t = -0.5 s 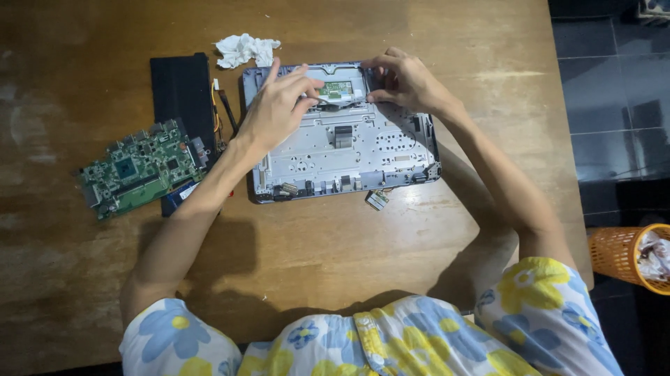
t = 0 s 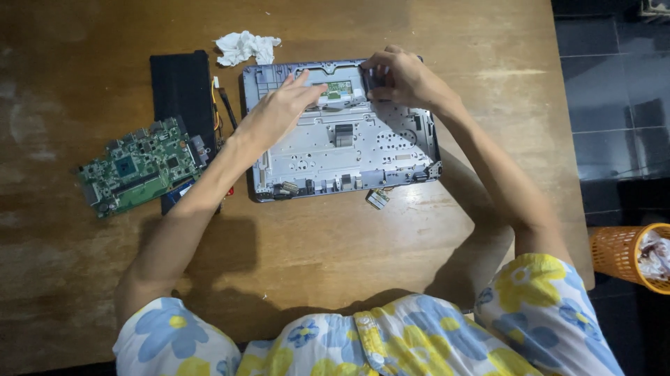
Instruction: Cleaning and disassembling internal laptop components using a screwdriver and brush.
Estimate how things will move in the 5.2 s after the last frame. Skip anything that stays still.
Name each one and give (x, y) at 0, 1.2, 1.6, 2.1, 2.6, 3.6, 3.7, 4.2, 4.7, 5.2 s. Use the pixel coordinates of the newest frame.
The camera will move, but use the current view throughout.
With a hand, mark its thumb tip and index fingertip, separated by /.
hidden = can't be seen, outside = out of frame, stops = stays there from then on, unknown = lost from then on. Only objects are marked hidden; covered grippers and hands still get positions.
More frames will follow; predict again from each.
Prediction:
left hand: (289, 104)/(324, 86) (300, 99)/(294, 72) (297, 95)/(295, 73) (290, 89)/(288, 67) (290, 90)/(287, 65) (298, 103)/(297, 77) (299, 103)/(300, 83) (311, 105)/(308, 105) (312, 106)/(307, 110) (311, 110)/(302, 110)
right hand: (374, 96)/(365, 68) (366, 98)/(365, 68) (369, 98)/(361, 64) (329, 117)/(321, 87) (321, 100)/(321, 96) (329, 104)/(331, 99) (338, 105)/(334, 94) (354, 94)/(354, 91) (358, 104)/(362, 99) (360, 104)/(365, 100)

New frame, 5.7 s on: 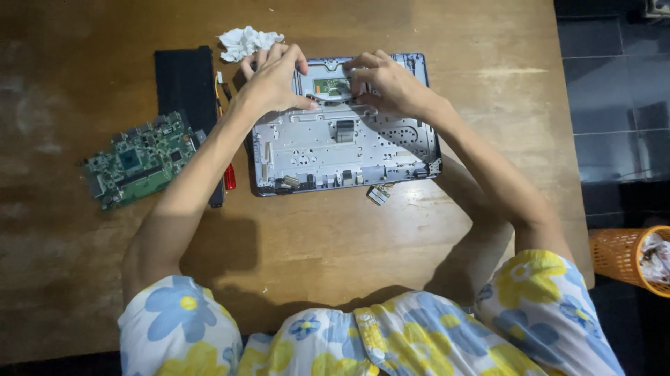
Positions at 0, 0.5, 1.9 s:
left hand: (318, 109)/(303, 76) (305, 104)/(306, 79) (304, 108)/(302, 64)

